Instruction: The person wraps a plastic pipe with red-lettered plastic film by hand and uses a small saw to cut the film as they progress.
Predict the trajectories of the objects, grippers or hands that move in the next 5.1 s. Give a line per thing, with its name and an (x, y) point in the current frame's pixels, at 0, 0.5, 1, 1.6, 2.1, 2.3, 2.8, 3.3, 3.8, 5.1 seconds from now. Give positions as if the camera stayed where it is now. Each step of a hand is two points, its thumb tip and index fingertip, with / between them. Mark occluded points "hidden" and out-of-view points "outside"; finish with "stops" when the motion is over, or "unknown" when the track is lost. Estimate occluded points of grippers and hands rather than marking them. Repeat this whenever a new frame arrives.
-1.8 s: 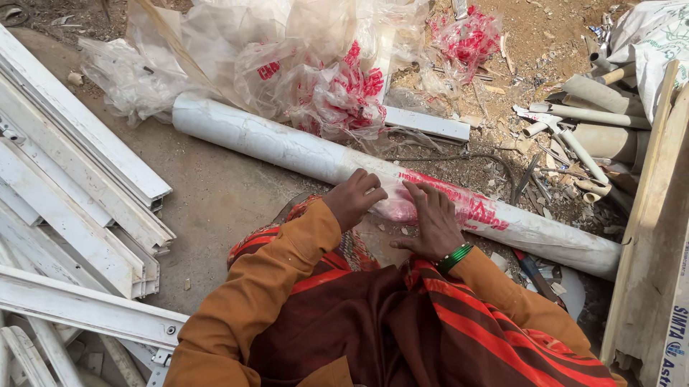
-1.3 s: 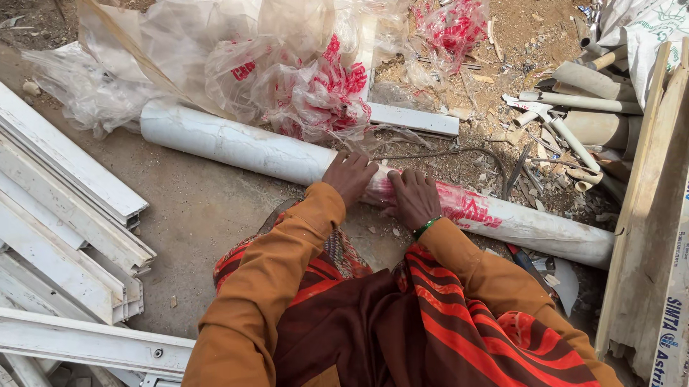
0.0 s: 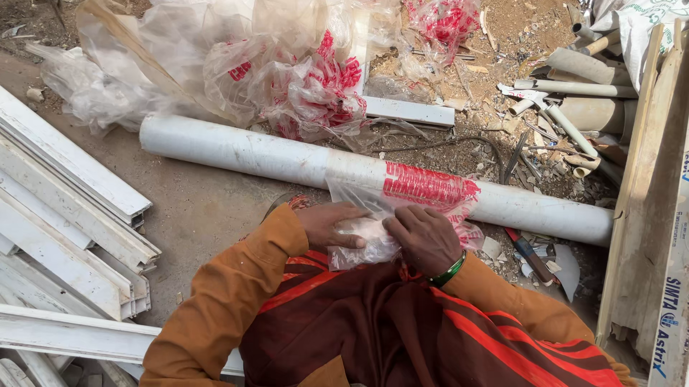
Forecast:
long white plastic pipe: (375, 178) (376, 178) (370, 175) (374, 183) (374, 189) (371, 169) (376, 163) (369, 180) (376, 180) (394, 181)
clear plastic film with red lettering: (393, 213) (410, 185) (412, 184) (409, 191) (396, 190) (393, 204) (404, 160) (392, 183) (406, 196) (401, 209)
left hand: (359, 245)/(367, 212) (363, 198)/(368, 180) (374, 198)/(385, 175) (353, 197)/(361, 167) (323, 238)/(324, 191) (312, 206)/(304, 184) (359, 175)/(353, 148) (344, 171)/(343, 170) (347, 220)/(358, 176) (329, 216)/(329, 192)
right hand: (395, 235)/(390, 223) (387, 195)/(390, 172) (373, 204)/(381, 162) (370, 209)/(372, 178) (397, 199)/(399, 172) (387, 220)/(388, 193) (399, 168)/(426, 142) (380, 205)/(388, 171) (372, 206)/(368, 197) (420, 216)/(417, 205)

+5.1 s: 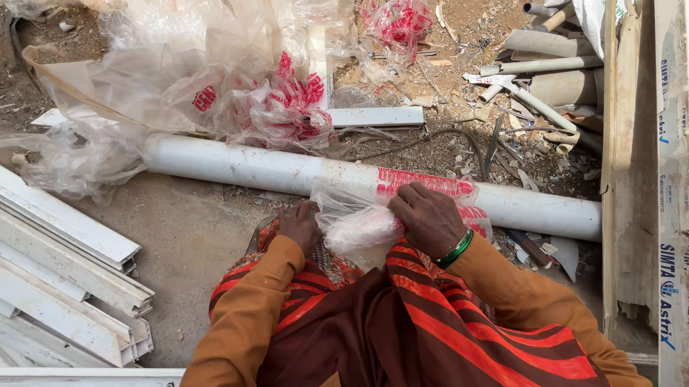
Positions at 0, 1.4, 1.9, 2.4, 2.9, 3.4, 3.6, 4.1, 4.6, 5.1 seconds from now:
long white plastic pipe: (370, 186) (360, 180) (352, 193) (364, 180) (367, 179) (367, 183) (365, 181) (364, 191) (365, 206) (376, 188)
clear plastic film with red lettering: (382, 213) (401, 186) (380, 202) (376, 221) (388, 215) (393, 194) (399, 195) (379, 188) (387, 216) (393, 202)
left hand: (324, 228)/(320, 204) (348, 185)/(348, 177) (314, 195)/(312, 165) (293, 195)/(283, 184) (350, 244)/(361, 215) (355, 210)/(359, 182) (355, 200)/(360, 193) (322, 188)/(311, 162) (307, 190)/(311, 184) (344, 212)/(358, 190)
right hand: (403, 216)/(397, 205) (375, 211)/(376, 160) (363, 220)/(370, 192) (376, 235)/(366, 216) (381, 252)/(367, 206) (375, 212)/(373, 182) (376, 226)/(379, 174) (393, 206)/(388, 178) (412, 235)/(393, 201) (391, 236)/(372, 176)

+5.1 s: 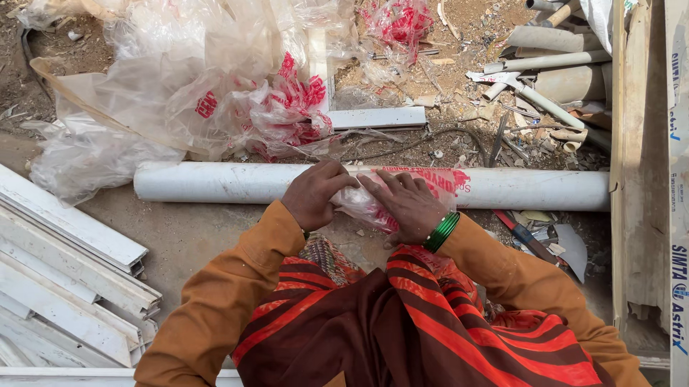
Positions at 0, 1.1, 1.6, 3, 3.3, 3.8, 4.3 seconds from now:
long white plastic pipe: (371, 186) (373, 199) (381, 200) (381, 207) (365, 219) (383, 213) (373, 207)
clear plastic film with red lettering: (388, 200) (399, 202) (409, 204) (453, 143) (420, 213) (406, 218) (447, 166)
left hand: (339, 209)/(353, 187) (361, 227)/(350, 190) (363, 223)/(367, 201) (356, 212)/(350, 210) (367, 210)/(363, 213) (351, 222)/(355, 214) (316, 242)/(325, 213)
right hand: (387, 234)/(367, 173) (380, 220)/(377, 202) (386, 218)/(374, 198) (492, 160)/(544, 116) (436, 245)/(423, 194) (407, 236)/(398, 211) (424, 188)/(423, 166)

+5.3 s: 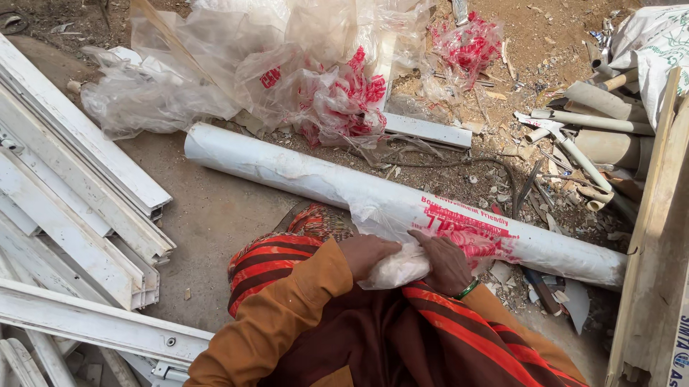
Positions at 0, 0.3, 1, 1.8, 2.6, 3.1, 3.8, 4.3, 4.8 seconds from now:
long white plastic pipe: (403, 210) (408, 214) (395, 227) (412, 216) (390, 207) (369, 209) (351, 206) (340, 205) (342, 205)
clear plastic film with red lettering: (425, 242) (441, 234) (447, 201) (478, 225) (418, 170) (320, 176) (313, 168) (302, 173) (306, 177)
small red saw with dark handle: (540, 289) (540, 289) (540, 289) (540, 289) (540, 289) (540, 289) (513, 277) (554, 314) (438, 218)
left hand: (375, 264)/(394, 250) (345, 224)/(353, 171) (345, 246)/(356, 196) (417, 223)/(432, 184) (372, 155)/(371, 160) (253, 181)/(268, 191) (365, 195)/(392, 164) (418, 209)/(412, 202) (422, 205)/(417, 205)
right hand: (417, 267)/(419, 236) (428, 254)/(440, 239) (440, 210)/(452, 189) (436, 225)/(441, 199) (496, 223)/(494, 222) (424, 206)/(428, 199) (516, 290)/(527, 289) (564, 356)/(560, 340) (436, 249)/(452, 223)

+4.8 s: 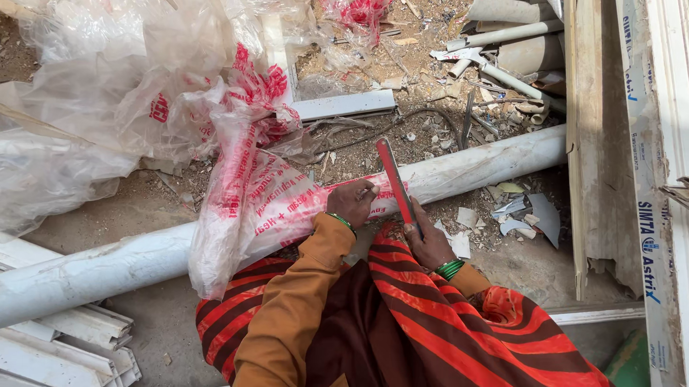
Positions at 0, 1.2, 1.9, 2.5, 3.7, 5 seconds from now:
long white plastic pipe: (301, 216) (298, 206) (316, 205) (310, 204) (303, 211) (285, 208)
clear plastic film with red lettering: (253, 204) (268, 189) (267, 192) (266, 192) (274, 194) (241, 193)
small red saw with dark handle: (398, 193) (409, 174) (401, 176) (397, 174) (400, 197) (358, 210)
left hand: (378, 188)/(373, 187) (395, 172)/(393, 172) (389, 170)/(386, 170) (387, 168)/(383, 167) (387, 170)/(383, 172) (304, 170)/(299, 169)
right hand: (407, 224)/(414, 193) (409, 203)/(422, 167) (398, 195)/(403, 174) (398, 194)/(403, 162) (401, 218)/(402, 187) (369, 240)/(364, 197)

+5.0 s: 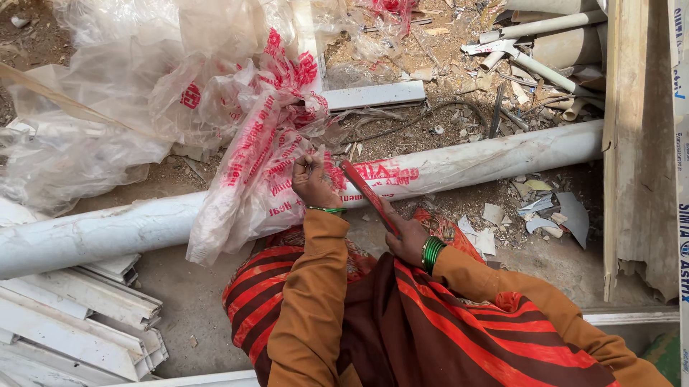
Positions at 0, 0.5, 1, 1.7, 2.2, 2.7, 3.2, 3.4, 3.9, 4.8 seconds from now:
long white plastic pipe: (301, 198) (321, 197) (322, 197) (278, 201) (275, 200) (279, 197) (311, 200) (329, 196) (339, 207) (303, 209)
clear plastic film with red lettering: (258, 183) (257, 183) (265, 182) (254, 178) (251, 172) (245, 174) (256, 206) (263, 217) (287, 226) (255, 238)
small red saw with dark handle: (375, 201) (379, 174) (353, 171) (354, 208) (386, 210) (409, 192) (511, 221) (511, 221) (511, 221) hidden
left hand: (321, 160)/(316, 160) (339, 198)/(338, 186) (328, 192)/(331, 187) (322, 185)/(318, 175) (313, 174)/(309, 169) (313, 183)/(309, 177) (343, 214)/(333, 208) (337, 228)/(331, 232) (352, 247)/(341, 254) (314, 267)/(295, 276)
right hand: (385, 232)/(381, 189) (380, 196)/(386, 162) (358, 204)/(364, 166) (363, 226)/(362, 188) (409, 229)/(394, 200) (435, 211)/(420, 185) (383, 183)/(380, 168) (366, 176)/(367, 165) (387, 168)/(384, 166) (383, 160)/(379, 154)

